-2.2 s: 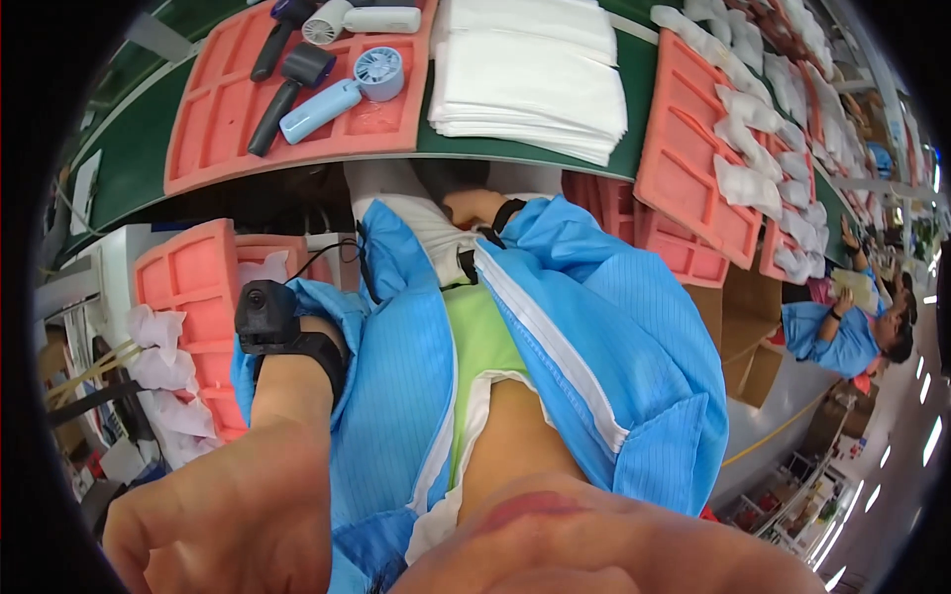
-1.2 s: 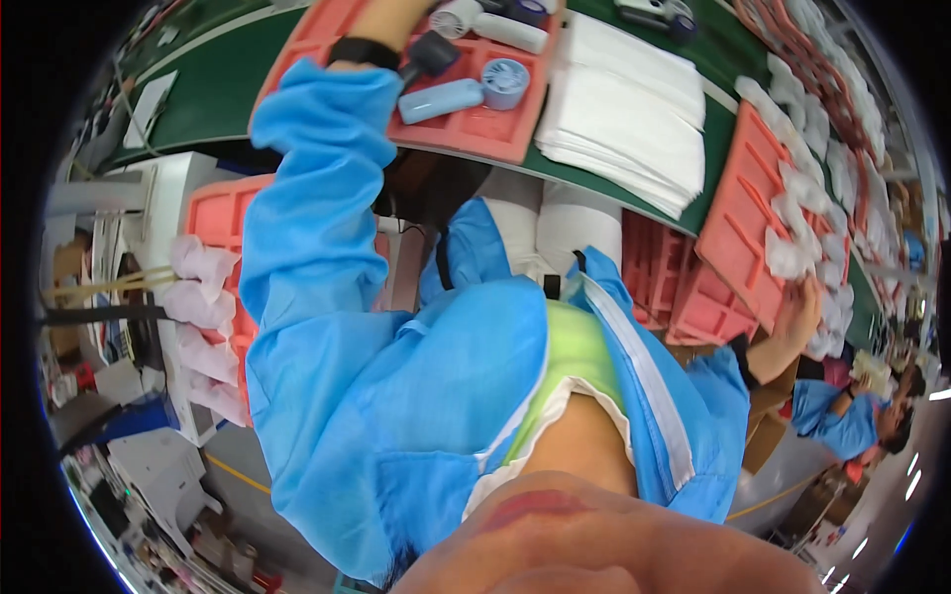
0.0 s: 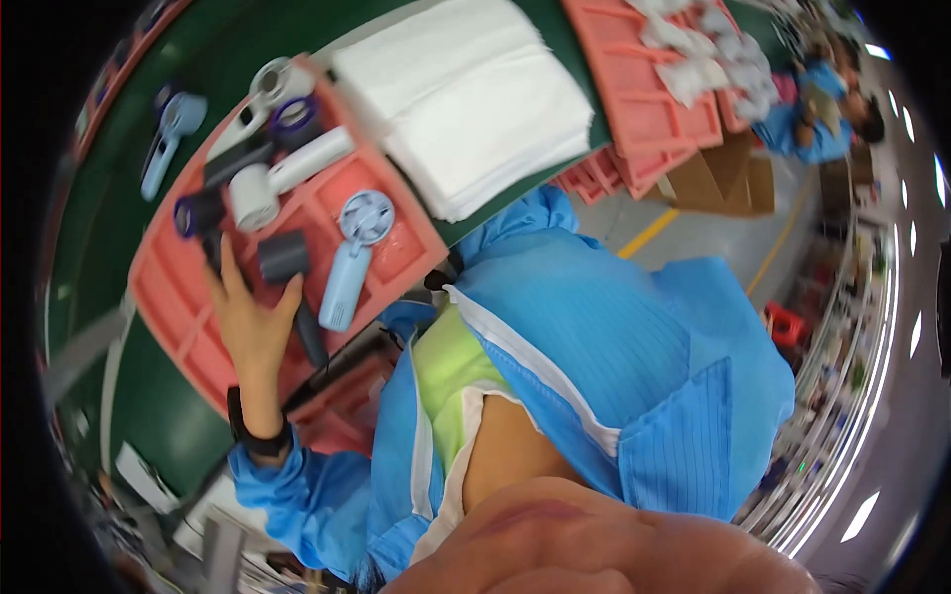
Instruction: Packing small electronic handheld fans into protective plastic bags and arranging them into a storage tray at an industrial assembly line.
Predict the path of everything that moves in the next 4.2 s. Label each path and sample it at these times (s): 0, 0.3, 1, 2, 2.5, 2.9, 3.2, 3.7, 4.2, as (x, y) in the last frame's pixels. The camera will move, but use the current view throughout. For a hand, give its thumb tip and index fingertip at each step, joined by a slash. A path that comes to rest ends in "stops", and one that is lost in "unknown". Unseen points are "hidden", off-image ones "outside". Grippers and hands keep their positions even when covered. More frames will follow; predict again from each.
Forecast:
pair of dark grey and purple fans: (250, 260) (253, 257) (222, 273) (173, 285) (159, 230) (158, 56) outside outside (636, 18)
dark fan with purple ring: (267, 140) (267, 140) (267, 140) (267, 140) (242, 166) (279, 155) (265, 155) (504, 55) (655, 48)
left hand: (291, 278)/(221, 235) (294, 293)/(245, 241) (253, 299)/(216, 251) (194, 289)/(171, 285) (218, 266)/(158, 243) (195, 109)/(143, 102) outside outside (638, 41)/(610, 4)
right hand: (621, 297)/(630, 294) (640, 275)/(648, 274) (665, 247)/(670, 242) outside (281, 163)/(273, 148) (284, 159)/(266, 147) (279, 168)/(261, 139) outside (642, 38)/(646, 31)

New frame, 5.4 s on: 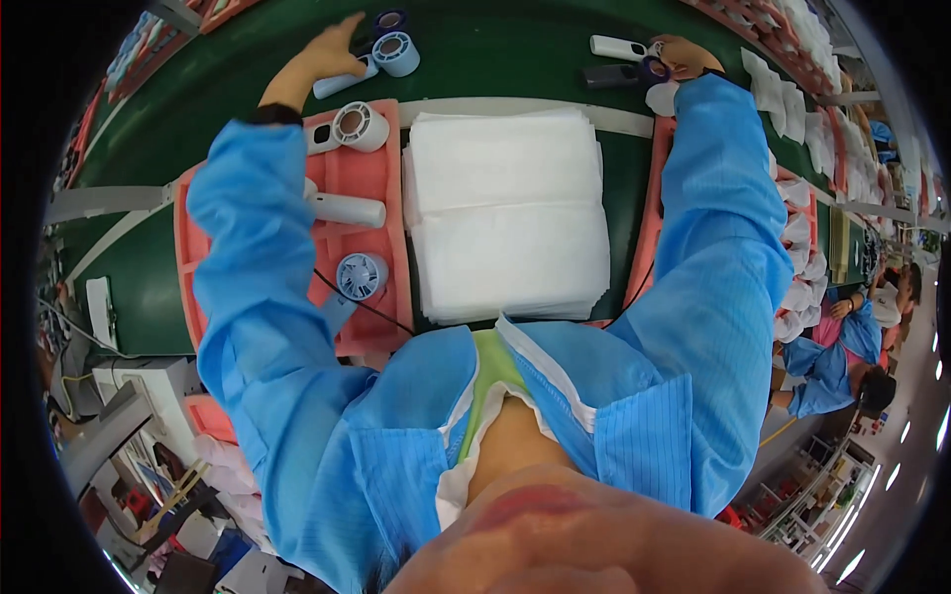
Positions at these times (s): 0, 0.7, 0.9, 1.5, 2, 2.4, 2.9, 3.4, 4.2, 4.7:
white fan with black display: (342, 132) (342, 132) (342, 132) (342, 132) (342, 132) (342, 132) (328, 138) (370, 92) (631, 63) (655, 68)
pair of light blue and dark fans: (371, 56) (262, 83) (199, 137) (221, 199) (214, 229) (209, 222) stops
white fan with black display: (624, 49) (627, 49) (631, 49) (559, 25) (545, 33) (261, 218) (244, 249) stops
dark fan with purple ring: (627, 73) (624, 80) (624, 76) (561, 39) (538, 55) (304, 266) (274, 274) (281, 280) stops
white protective bag: hidden hidden hidden hidden hidden hidden hidden hidden (539, 141) (511, 111)
left hand: (362, 55)/(366, 9) (272, 87)/(249, 41) (212, 161)/(193, 119) (228, 211)/(190, 199) (240, 252)/(216, 237) (270, 321)/(216, 320) (292, 285)/(252, 269) (352, 342)/(335, 321) (541, 141)/(539, 135) (508, 89)/(507, 90)
right hand: (664, 64)/(651, 46) (661, 92)/(626, 58) (649, 85)/(630, 58) (577, 42)/(567, 19) (572, 62)/(558, 38) (319, 220)/(294, 214) (317, 143)/(305, 106) (385, 88)/(397, 45) (628, 77)/(651, 38) (648, 95)/(665, 48)

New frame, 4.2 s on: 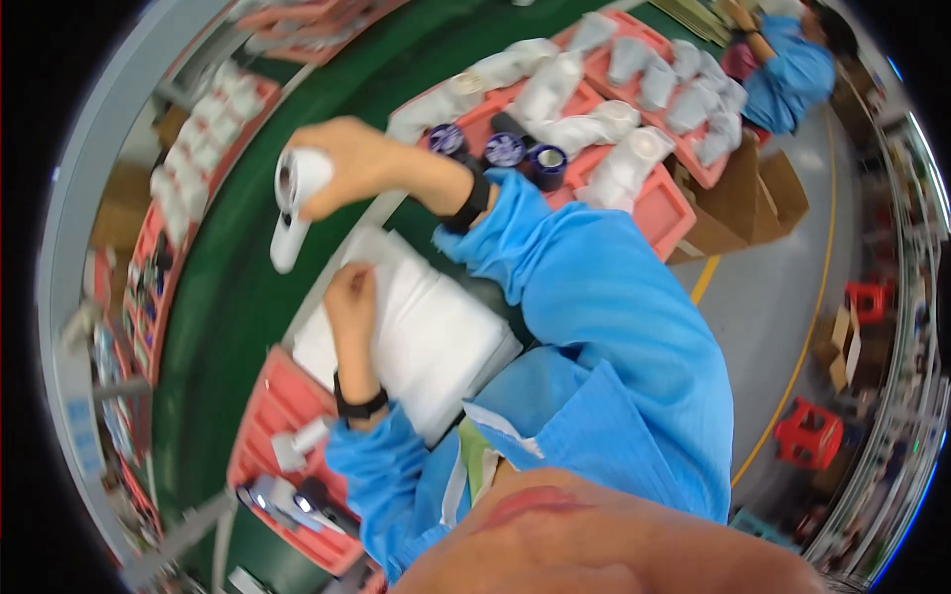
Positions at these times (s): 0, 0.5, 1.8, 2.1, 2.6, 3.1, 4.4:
white fan with plain handle: (300, 444) (300, 444) (300, 444) (300, 444) (300, 444) (300, 444) (279, 424)
white fan with black display: (296, 205) (294, 186) (274, 261) (241, 318) (242, 322) (262, 338) (242, 258)
white protective bag: (364, 275) (313, 297) (278, 266) (252, 318) (250, 314) (266, 332) (242, 258)
left hand: (364, 274)/(360, 271) (294, 294)/(295, 294) (303, 289)/(272, 270) (270, 344)/(236, 329) (281, 307)/(245, 319) (233, 326)/(221, 327) (388, 289)/(375, 267)
right hand: (303, 217)/(285, 169) (308, 226)/(284, 176) (298, 282)/(270, 233) (299, 340)/(248, 294) (305, 282)/(283, 263) (318, 314)/(306, 280) (281, 437)/(262, 405)

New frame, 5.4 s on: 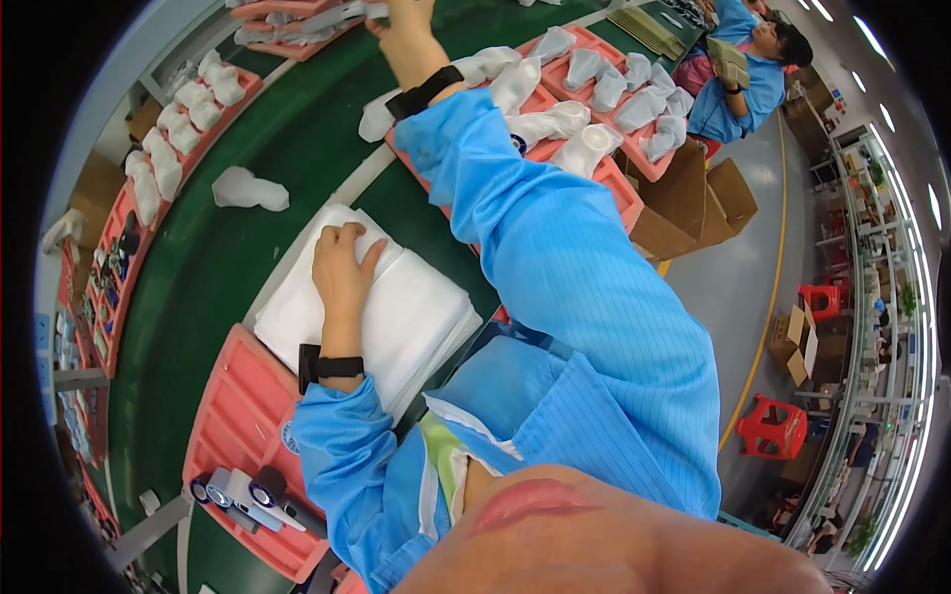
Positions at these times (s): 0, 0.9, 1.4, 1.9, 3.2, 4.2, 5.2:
white fan with plain handle: (357, 12) (327, 160) (242, 259) (233, 228) (250, 219) (218, 255) (295, 149)
white protective bag: hidden (322, 245) (225, 266) (228, 232) (250, 224) (220, 254) (295, 149)
left hand: (371, 239)/(360, 235) (329, 233)/(324, 236) (217, 277)/(214, 264) (246, 260)/(219, 261) (275, 250)/(237, 231) (256, 262)/(227, 270) (369, 228)/(358, 220)
right hand: outside (355, 149)/(322, 115) (283, 264)/(225, 241) (268, 246)/(231, 195) (264, 261)/(244, 204) (271, 257)/(269, 227) (233, 348)/(211, 341)

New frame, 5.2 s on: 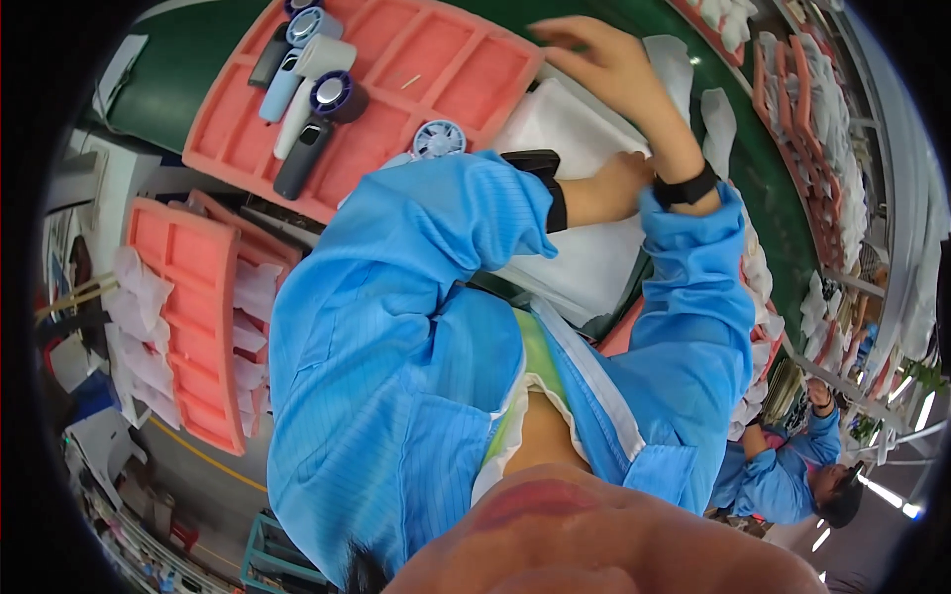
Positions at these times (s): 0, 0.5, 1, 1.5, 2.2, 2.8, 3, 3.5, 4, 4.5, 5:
light blue folding fan: (426, 150) (426, 150) (426, 150) (426, 150) (426, 150) (426, 150) (426, 150) (426, 150) (426, 150) (425, 152) (512, 58)
white fan with black display: (309, 89) (317, 71) (744, 128) (729, 157) (704, 120) (693, 118) (691, 105) (697, 90) (694, 84) (689, 110) (689, 110)
white protective bag: hidden hidden (640, 173) (695, 127) (707, 125) (688, 115) (687, 102) (694, 88) (694, 84) (689, 110) (689, 110)
left hand: (640, 197)/(646, 186) (625, 167)/(632, 157) (663, 174)/(661, 169) (676, 98)/(676, 96) (683, 130)/(720, 121) (662, 112)/(674, 62) (689, 124)/(698, 76) (672, 90)/(667, 75) (652, 194)/(654, 177) (626, 229)/(643, 216) (649, 181)/(646, 159)
right hand: (552, 60)/(549, 27) (330, 68)/(342, 40) (770, 164)/(808, 131) (694, 162)/(739, 132) (657, 112)/(722, 96) (649, 143)/(706, 106) (657, 136)/(697, 116) (655, 124)/(686, 117) (663, 99)/(686, 96) (438, 161)/(401, 128) (542, 89)/(545, 36)

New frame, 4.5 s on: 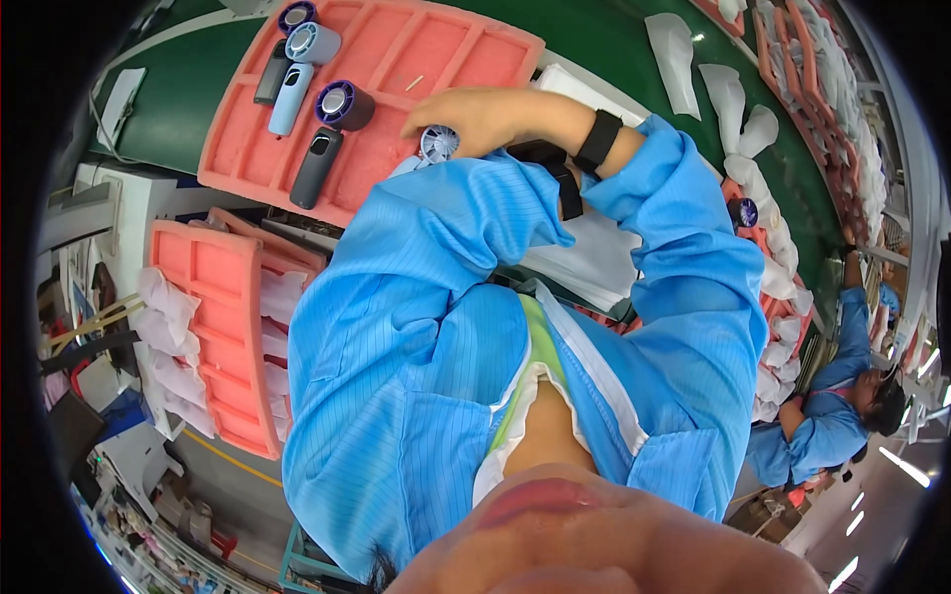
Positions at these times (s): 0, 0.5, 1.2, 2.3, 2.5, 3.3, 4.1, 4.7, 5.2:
light blue folding fan: (428, 151) (497, 48) (761, 147) (705, 97) (724, 117) (714, 67) (404, 81) stops
white handheld fan: outside outside outside outside outside outside outside (750, 62) (768, 126)
white protective bag: hidden hidden (671, 114) (684, 78) (698, 113) (732, 78) (404, 81) stops
left hand: (641, 208)/(656, 193) (657, 156)/(652, 135) (674, 80)/(668, 79) (688, 113)/(723, 84) (699, 141)/(724, 85) (686, 52)/(677, 31) outside (672, 54)/(675, 20) (644, 170)/(641, 159)
right hand: (443, 158)/(403, 131) (531, 75)/(527, 23) (747, 183)/(776, 131) (678, 114)/(729, 74) (674, 130)/(715, 77) (656, 92)/(683, 66) (469, 90)/(469, 57) (719, 71)/(752, 56) (781, 144)/(805, 130)

